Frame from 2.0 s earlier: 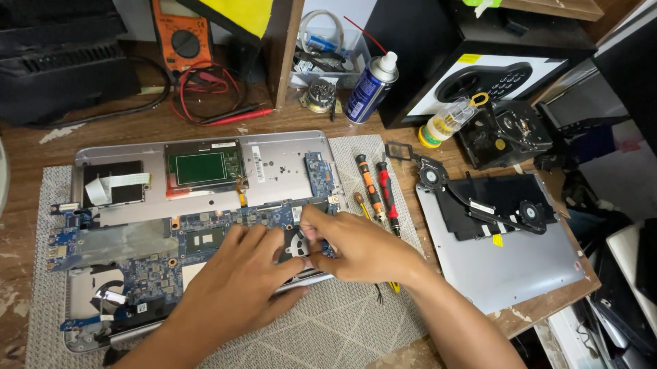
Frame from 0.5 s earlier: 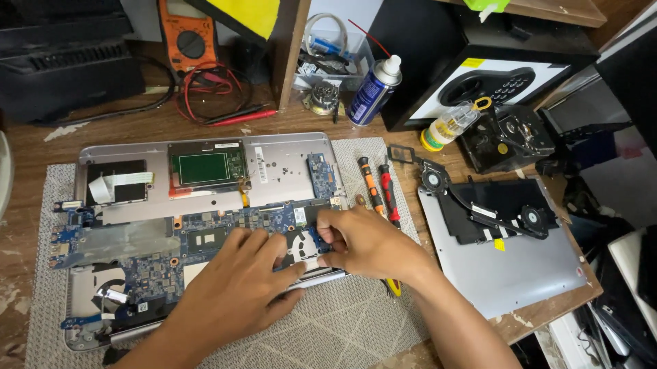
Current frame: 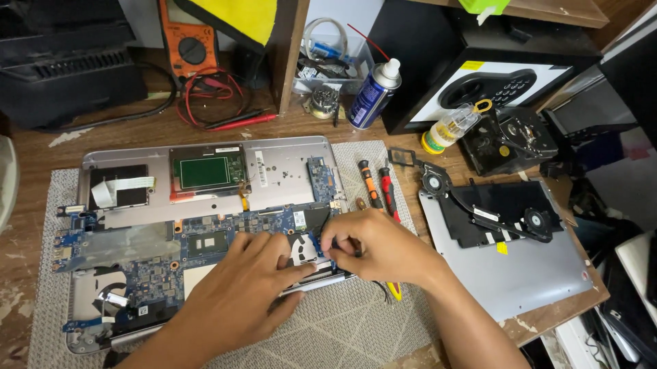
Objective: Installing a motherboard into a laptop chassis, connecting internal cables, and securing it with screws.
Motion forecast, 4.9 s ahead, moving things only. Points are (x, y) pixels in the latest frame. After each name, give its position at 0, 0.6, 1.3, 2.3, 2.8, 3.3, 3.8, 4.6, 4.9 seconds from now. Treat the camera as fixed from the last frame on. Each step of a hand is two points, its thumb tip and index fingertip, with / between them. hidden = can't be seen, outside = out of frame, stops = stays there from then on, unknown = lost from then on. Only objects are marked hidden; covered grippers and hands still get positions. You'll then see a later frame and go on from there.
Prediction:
orange and black precision screwdriver: (373, 191) (373, 191) (373, 191) (373, 191) (397, 178) (354, 249) (352, 250) (356, 247) (358, 246)
left hand: (300, 298)/(312, 271) (299, 298)/(317, 271) (300, 295)/(293, 284) (301, 292)/(307, 279) (301, 296)/(292, 281) (301, 300)/(291, 274) (300, 301)/(293, 283) (303, 298)/(294, 276) (304, 295)/(292, 276)
right hand: (330, 255)/(327, 258) (345, 240)/(339, 243) (362, 236)/(385, 236) (385, 198)/(392, 195) (388, 190)/(391, 196) (324, 263)/(318, 261) (323, 264)/(315, 262) (326, 264)/(317, 261) (332, 261)/(324, 260)

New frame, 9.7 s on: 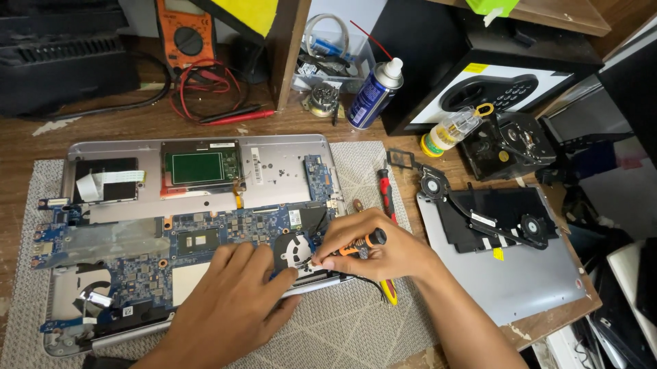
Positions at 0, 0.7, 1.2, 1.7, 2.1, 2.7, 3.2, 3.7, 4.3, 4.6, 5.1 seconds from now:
orange and black precision screwdriver: (352, 248) (350, 251) (358, 245) (362, 243) (350, 250) (358, 246) (350, 252) (362, 244) (361, 240) (354, 244) (364, 241)
left hand: (295, 301)/(286, 280) (296, 301)/(288, 277) (295, 298)/(292, 276) (297, 296)/(296, 276) (296, 301)/(291, 273) (297, 301)/(291, 275) (297, 302)/(290, 274) (296, 298)/(287, 283) (294, 297)/(300, 278) stops
right hand: (323, 266)/(312, 262) (322, 271)/(312, 267) (331, 263)/(323, 264) (337, 263)/(326, 261) (324, 272)/(312, 268) (331, 265)/(322, 264) (322, 272)/(310, 268) (333, 263)/(326, 263) (333, 258)/(324, 256) (326, 262)/(317, 259) (336, 258)/(328, 257)

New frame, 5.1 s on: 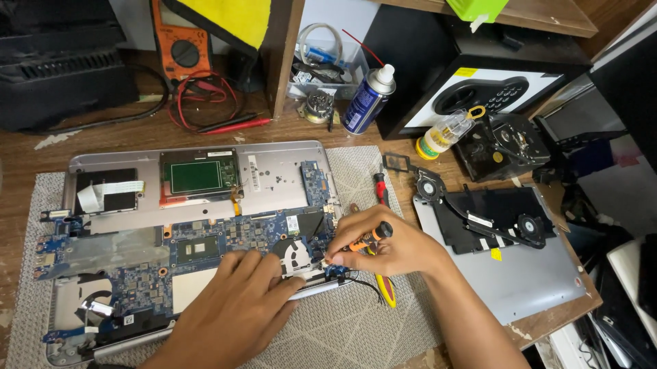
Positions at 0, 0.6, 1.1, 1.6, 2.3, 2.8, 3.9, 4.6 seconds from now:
orange and black precision screwdriver: (360, 244) (353, 244) (356, 244) (354, 248) (358, 250) (358, 250) (368, 244) (375, 210)
left hand: (295, 304)/(296, 284) (295, 306)/(297, 280) (296, 305)/(296, 276) (296, 307)/(294, 276) (296, 307)/(294, 278) (296, 305)/(292, 277) (290, 295)/(305, 274) (295, 305)/(302, 278)
right hand: (333, 262)/(326, 261) (327, 263)/(318, 260) (330, 262)/(321, 260) (327, 265)/(318, 263) (332, 266)/(322, 264) (329, 267)/(320, 264) (338, 261)/(328, 259) (357, 215)/(370, 238)

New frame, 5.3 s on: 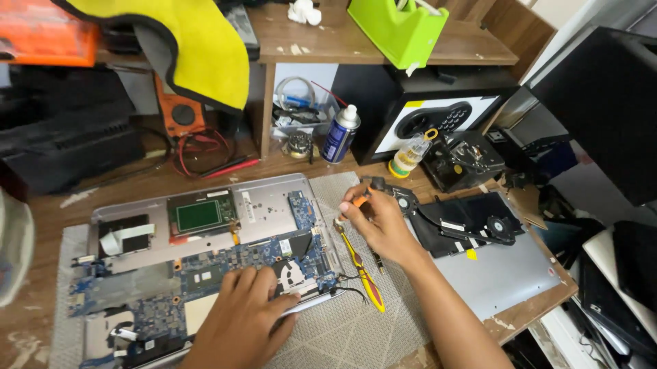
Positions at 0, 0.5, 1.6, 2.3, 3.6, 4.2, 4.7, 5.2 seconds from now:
orange and black precision screwdriver: (359, 202) (375, 190) (353, 206) (352, 213) stops
left hand: (296, 317)/(293, 300) (293, 316)/(282, 306) (292, 319)/(287, 301) (276, 314)/(280, 296) (267, 309)/(272, 299) (256, 311)/(263, 303) (253, 320)/(262, 261) (253, 316)/(261, 253)
right hand: (341, 205)/(343, 209) (365, 188)/(370, 205) (348, 214)/(348, 197) (302, 284)/(300, 282) (305, 300)/(288, 297) (299, 303)/(280, 299) stops

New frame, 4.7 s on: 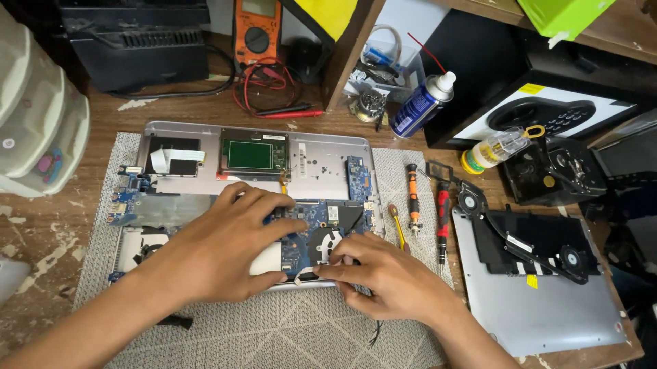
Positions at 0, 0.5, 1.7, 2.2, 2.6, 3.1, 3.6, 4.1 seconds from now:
blue laptop motherboard: (236, 234) (239, 233) (235, 231) (238, 233) (241, 230) (240, 231) (242, 221) (243, 229)
left hand: (283, 282)/(306, 225) (283, 278)/(307, 216) (285, 283)/(297, 232) (287, 285)/(299, 232) (286, 283)/(296, 233) (288, 282)/(297, 231) (286, 276)/(295, 227) (287, 283)/(296, 235)
right hand: (338, 284)/(316, 273) (337, 287)/(316, 275) (332, 297)/(319, 274) (349, 313)/(321, 277) stops

